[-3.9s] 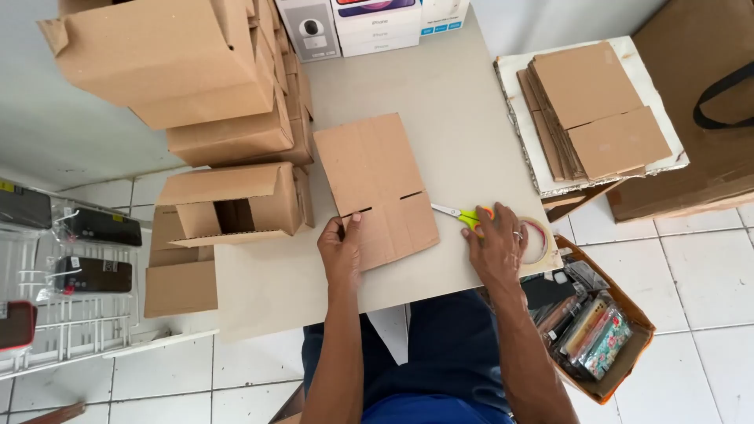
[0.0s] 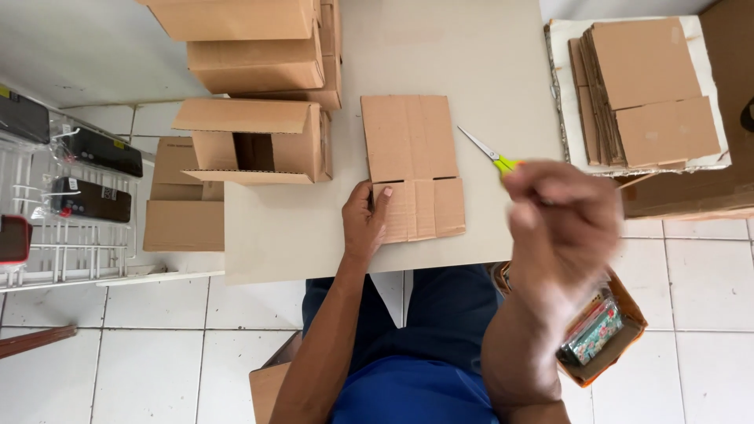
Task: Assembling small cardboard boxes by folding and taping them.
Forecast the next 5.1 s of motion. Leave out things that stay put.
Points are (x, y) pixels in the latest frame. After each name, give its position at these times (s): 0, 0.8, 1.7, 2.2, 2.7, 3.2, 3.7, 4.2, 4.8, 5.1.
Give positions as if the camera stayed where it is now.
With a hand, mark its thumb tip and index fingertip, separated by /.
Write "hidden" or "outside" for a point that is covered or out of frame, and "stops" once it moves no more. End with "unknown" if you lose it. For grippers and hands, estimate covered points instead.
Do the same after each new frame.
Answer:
small brown cardboard box: (412, 167) (412, 164) (413, 165) (416, 164) (417, 164) (432, 161) (433, 178) (440, 188) (446, 214) (463, 220)
left hand: (388, 188)/(388, 191) (386, 183)/(387, 181) (387, 182)/(388, 180) (387, 184)/(389, 180) (389, 183)/(390, 179) (391, 182)/(390, 173) (364, 178)/(363, 189) (393, 226)/(383, 224) (369, 217)/(388, 180) (384, 234)/(394, 197)
right hand: (518, 206)/(550, 197) (443, 183)/(458, 167) (451, 185)/(461, 169) (461, 185)/(465, 171) (461, 186)/(466, 172) (468, 193)/(489, 176) (421, 249)/(435, 224) (470, 218)/(475, 195) (479, 257)/(475, 254) (458, 294)/(470, 275)

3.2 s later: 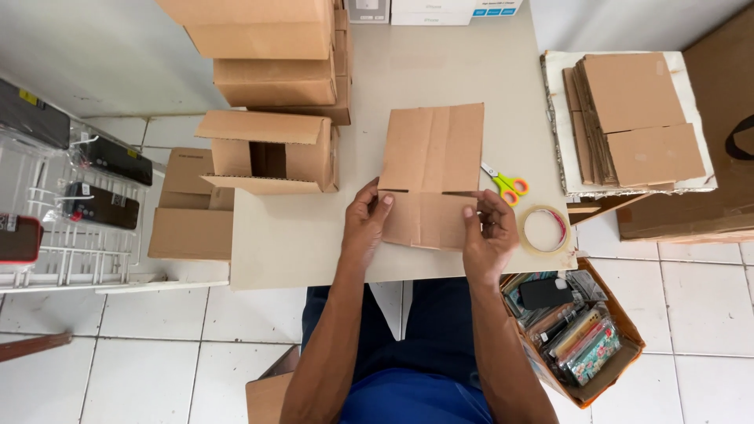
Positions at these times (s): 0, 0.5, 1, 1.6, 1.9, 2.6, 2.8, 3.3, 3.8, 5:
small brown cardboard box: (431, 177) (432, 191) (439, 201) (445, 225) (460, 230) (450, 208) (430, 203) (464, 263) (475, 253) (455, 252)
left hand: (392, 195)/(392, 187) (367, 190)/(366, 201) (394, 235)/(384, 234) (372, 226)/(390, 192) (385, 243)/(395, 209) (349, 211)/(404, 200) (365, 232)/(386, 204) (412, 273)/(432, 247) (463, 295)/(446, 208) (407, 280)/(418, 225)
right hand: (465, 207)/(485, 191) (421, 258)/(434, 234) (467, 230)/(472, 209) (475, 265)/(472, 261) (456, 300)/(467, 282) (484, 278)/(481, 263) (485, 302)/(464, 275) (543, 277)/(508, 253) (478, 250)/(460, 254) (492, 264)/(492, 263)

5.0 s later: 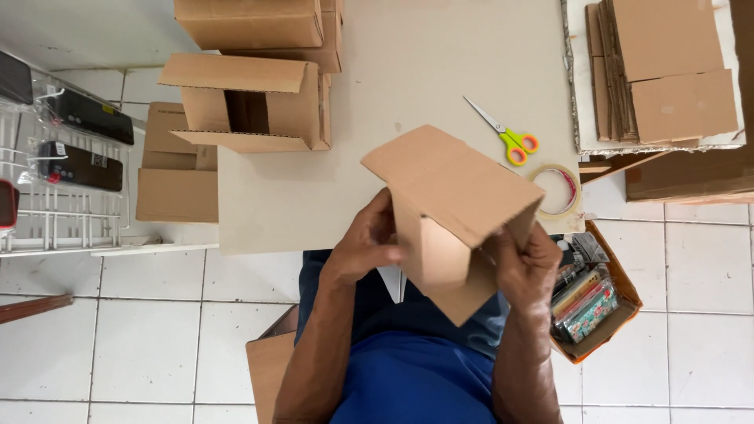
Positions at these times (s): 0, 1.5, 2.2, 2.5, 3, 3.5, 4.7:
small brown cardboard box: (454, 218) (440, 236) (441, 232) (451, 229) (428, 215) (422, 198) (435, 203)
left hand: (400, 249)/(414, 188) (347, 202)/(381, 157) (387, 213)/(367, 161) (345, 197)/(371, 167) (383, 223)/(396, 193) (374, 219)/(386, 185) (410, 218)/(415, 215)
right hand: (493, 230)/(492, 229) (427, 247)/(433, 204) (499, 209)/(516, 167) (514, 203)/(513, 179) (520, 199)/(520, 181) (481, 234)/(485, 214) (448, 255)/(439, 212)

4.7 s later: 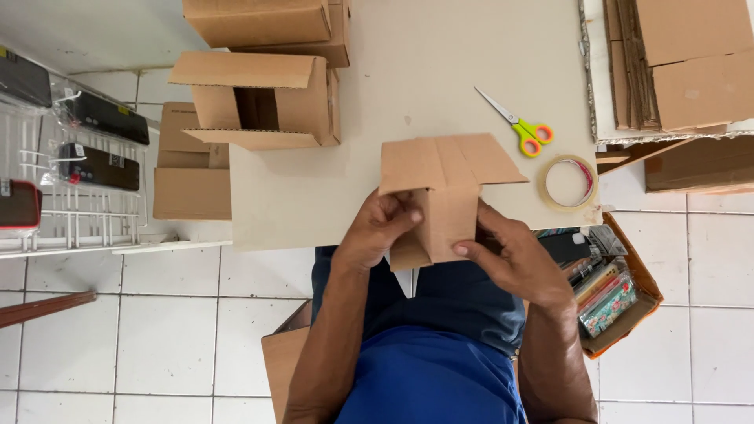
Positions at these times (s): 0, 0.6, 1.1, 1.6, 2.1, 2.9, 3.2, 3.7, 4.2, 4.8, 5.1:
small brown cardboard box: (445, 194) (426, 177) (439, 219) (444, 209) (435, 205) (416, 162) (451, 167) (470, 177) (461, 201) (452, 220) (455, 222)
left hand: (420, 210)/(425, 207) (444, 237)/(390, 179) (394, 225)/(387, 170) (399, 200)/(382, 158) (387, 173)/(380, 148) (358, 161)/(339, 144) (386, 184)/(381, 147) (370, 192)/(402, 180) (450, 223)/(422, 162) (442, 244)/(427, 198) (444, 242)/(432, 221)
right hand: (459, 247)/(449, 204) (415, 246)/(411, 212) (535, 180)/(506, 155) (454, 203)/(462, 163) (457, 183)/(455, 165) (550, 179)/(511, 163) (500, 204)/(480, 163) (508, 181)/(494, 172) (487, 176)/(479, 162) (447, 248)/(471, 200) (473, 245)/(490, 224)

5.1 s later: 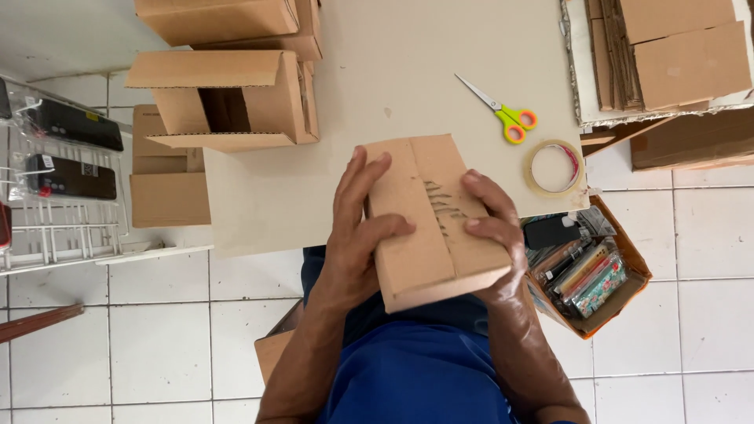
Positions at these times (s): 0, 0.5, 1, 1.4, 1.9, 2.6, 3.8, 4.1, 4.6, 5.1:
small brown cardboard box: (434, 221) (432, 234) (427, 235) (430, 233) (429, 229) (413, 203) (400, 157) (401, 146) stops
left hand: (425, 243)/(410, 222) (415, 260)/(398, 239) (414, 258)/(403, 246) (411, 255)/(405, 241) (414, 251)/(400, 210) (376, 221)/(368, 155) (381, 177)/(386, 163) (373, 157)/(385, 149) (369, 150)/(367, 137) (375, 157)/(357, 137)
right hand: (454, 244)/(470, 222) (464, 251)/(481, 230) (462, 264)/(458, 242) (462, 255)/(464, 239) (460, 249)/(464, 235) (428, 244)/(440, 218) (432, 154)/(446, 129) (433, 148)/(445, 119) (441, 137)/(446, 122) (446, 141)/(446, 126)

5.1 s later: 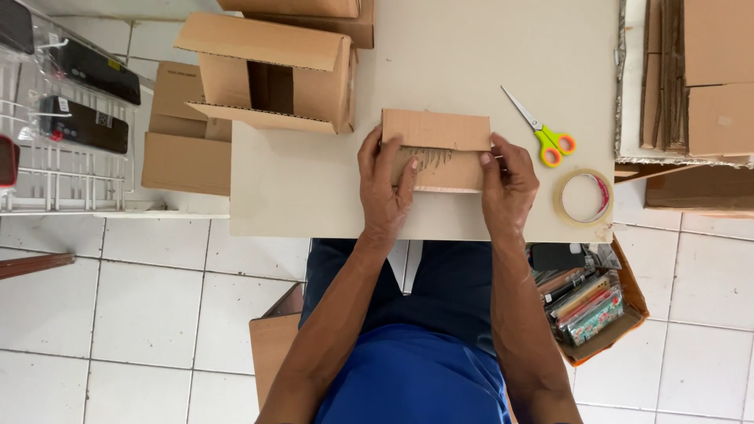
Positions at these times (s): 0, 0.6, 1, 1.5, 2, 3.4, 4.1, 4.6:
left hand: (412, 159)/(399, 135) (415, 165)/(402, 138) (415, 168)/(404, 138) (424, 174)/(430, 143) (452, 183)/(439, 135) (421, 159)/(420, 138) (406, 153)/(400, 122) (396, 135)/(402, 121)
right hand: (487, 154)/(491, 138) (486, 148)/(489, 142) (483, 148)/(481, 141) (485, 162)/(488, 154) (487, 166)/(491, 160) (483, 152)/(491, 142) (476, 147)/(487, 110) (475, 146)/(486, 111)

